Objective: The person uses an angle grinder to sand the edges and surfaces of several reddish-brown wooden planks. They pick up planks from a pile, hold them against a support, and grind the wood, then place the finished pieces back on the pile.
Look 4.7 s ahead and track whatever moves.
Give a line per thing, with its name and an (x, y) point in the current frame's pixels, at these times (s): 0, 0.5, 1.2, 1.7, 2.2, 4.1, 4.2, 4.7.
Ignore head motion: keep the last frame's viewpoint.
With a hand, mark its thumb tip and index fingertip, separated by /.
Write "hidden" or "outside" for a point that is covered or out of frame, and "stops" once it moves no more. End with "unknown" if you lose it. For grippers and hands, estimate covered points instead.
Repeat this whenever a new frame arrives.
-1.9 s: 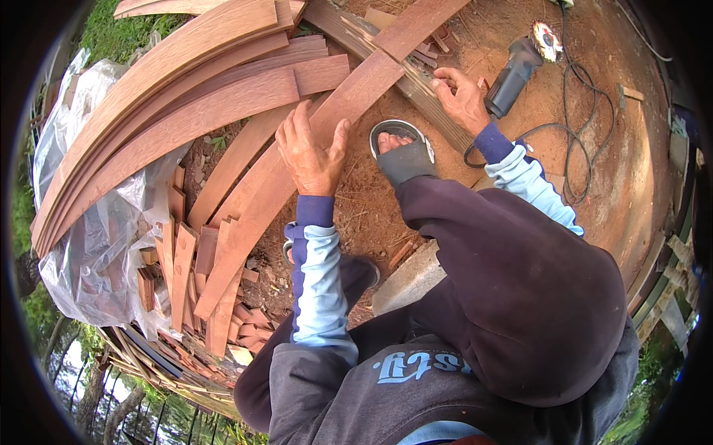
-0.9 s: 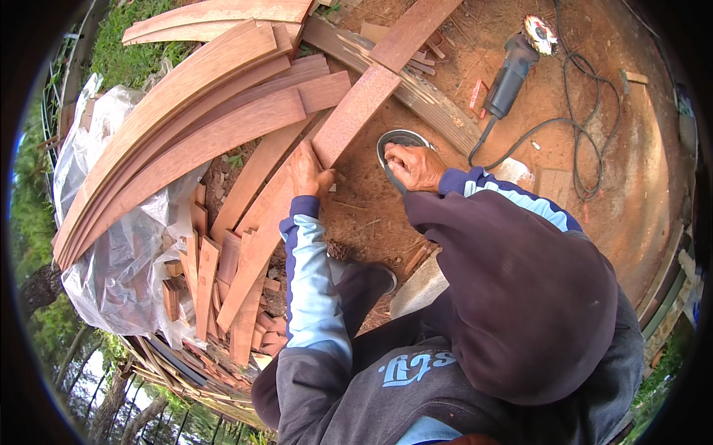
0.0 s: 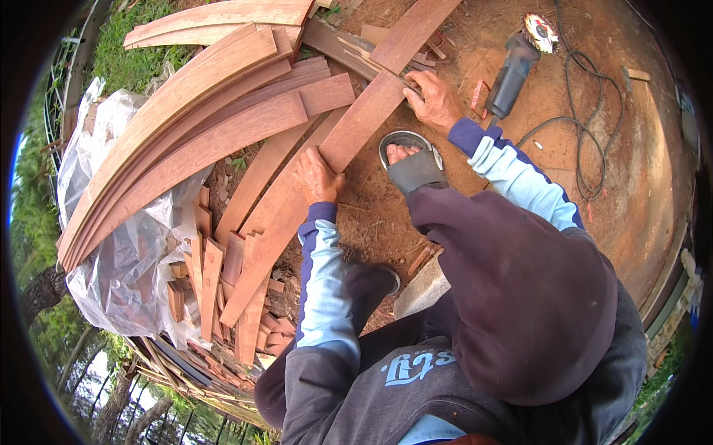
shorter reddish-brown wooden plank: (423, 22) (423, 22) (423, 22) (423, 22) (423, 22) outside outside (181, 250)
left hand: (339, 174)/(317, 152) (338, 173)/(318, 153) (341, 173)/(319, 153) (343, 173)/(321, 152) (341, 173)/(321, 154) (376, 117)/(372, 111) (368, 90)/(369, 86) (217, 198)/(227, 186)
right hand: (406, 92)/(410, 80) (409, 78)/(414, 76) (409, 90)/(412, 85) (410, 96)/(410, 87) (415, 99)/(416, 86) (471, 52)/(474, 68) (453, 53)/(460, 66) (366, 140)/(367, 122)

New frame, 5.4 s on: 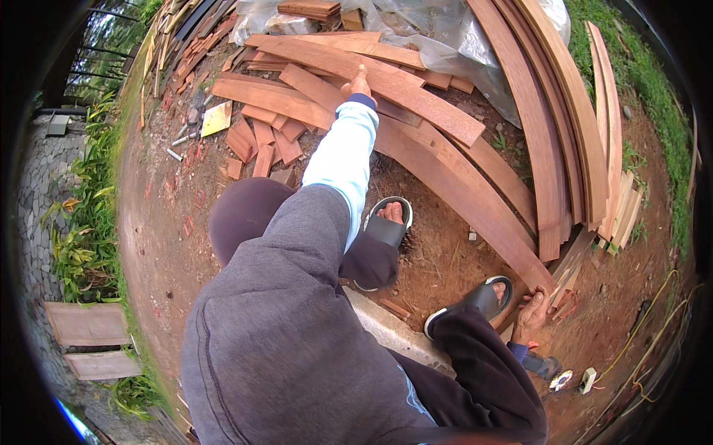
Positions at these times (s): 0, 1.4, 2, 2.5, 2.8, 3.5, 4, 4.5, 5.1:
long reddish-brown wooden plank: (429, 161) (429, 161) (429, 161) (423, 166) (419, 168) (420, 180) (432, 161) (497, 25) outside
shorter reddish-brown wooden plank: (370, 76) (351, 57) (350, 55) (239, 65) stops
left hand: (370, 72)/(360, 81) (433, 94)/(434, 75) (419, 87)/(399, 68) (446, 137)/(430, 113) (426, 165)/(395, 156) (422, 161)/(422, 181) (424, 139)/(441, 136) outside outside
right hand: (539, 292)/(538, 285) (499, 301)/(497, 297) (499, 300)/(496, 296) (497, 297)/(496, 292) (497, 297)/(497, 292) (514, 300)/(520, 295) (546, 306)/(568, 299) (634, 338)/(653, 324) unknown

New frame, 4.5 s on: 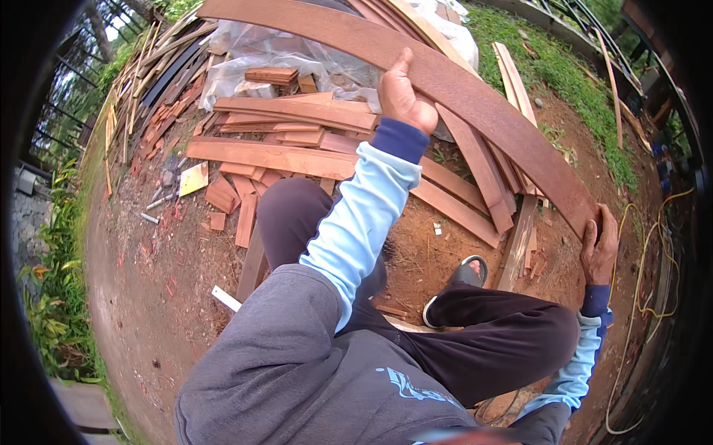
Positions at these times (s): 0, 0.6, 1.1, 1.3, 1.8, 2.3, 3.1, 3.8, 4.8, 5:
long reddish-brown wooden plank: (418, 69) (296, 63) (300, 75) (298, 73) (298, 83) (294, 75) (293, 80) (291, 78) (330, 88) (363, 102)
left hand: (402, 52)/(406, 48) (271, 53)/(271, 53) (281, 65)/(273, 61) (280, 64)/(268, 61) (266, 71)/(261, 67) (273, 65)/(251, 62) (278, 72)/(245, 67) (274, 70)/(245, 63) (272, 70)/(280, 58) (251, 71)/(270, 59)
right hand: (591, 220)/(600, 205) (592, 135)/(584, 123) (573, 141)/(559, 133) (574, 150)/(558, 152) (590, 148)/(571, 157) (567, 161)/(569, 176) (564, 163)/(569, 172) (573, 155)/(558, 156) (584, 155)/(560, 150) (562, 150)/(546, 155)

